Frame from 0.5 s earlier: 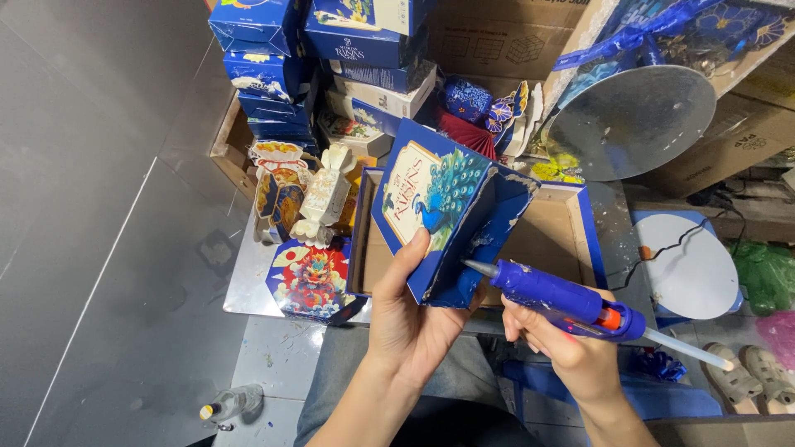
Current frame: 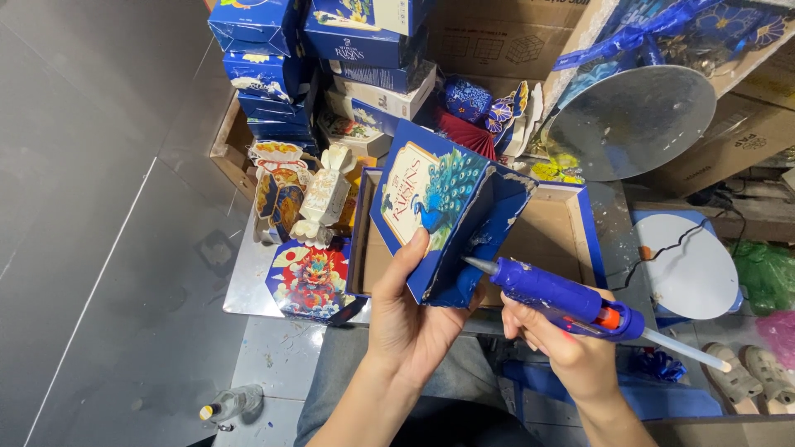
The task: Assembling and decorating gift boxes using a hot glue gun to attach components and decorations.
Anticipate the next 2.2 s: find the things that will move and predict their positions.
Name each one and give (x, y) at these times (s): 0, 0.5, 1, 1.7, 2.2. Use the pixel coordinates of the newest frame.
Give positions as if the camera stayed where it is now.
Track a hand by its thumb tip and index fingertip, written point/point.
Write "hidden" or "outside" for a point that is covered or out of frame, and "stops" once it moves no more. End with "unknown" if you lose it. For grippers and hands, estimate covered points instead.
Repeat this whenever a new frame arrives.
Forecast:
blue hot glue gun: (565, 298) (564, 297) (566, 298) (577, 288) (627, 287)
right hand: (506, 295)/(507, 330) (506, 295)/(504, 322) (509, 294)/(502, 308) (517, 281)/(512, 306) (572, 298)/(574, 322)

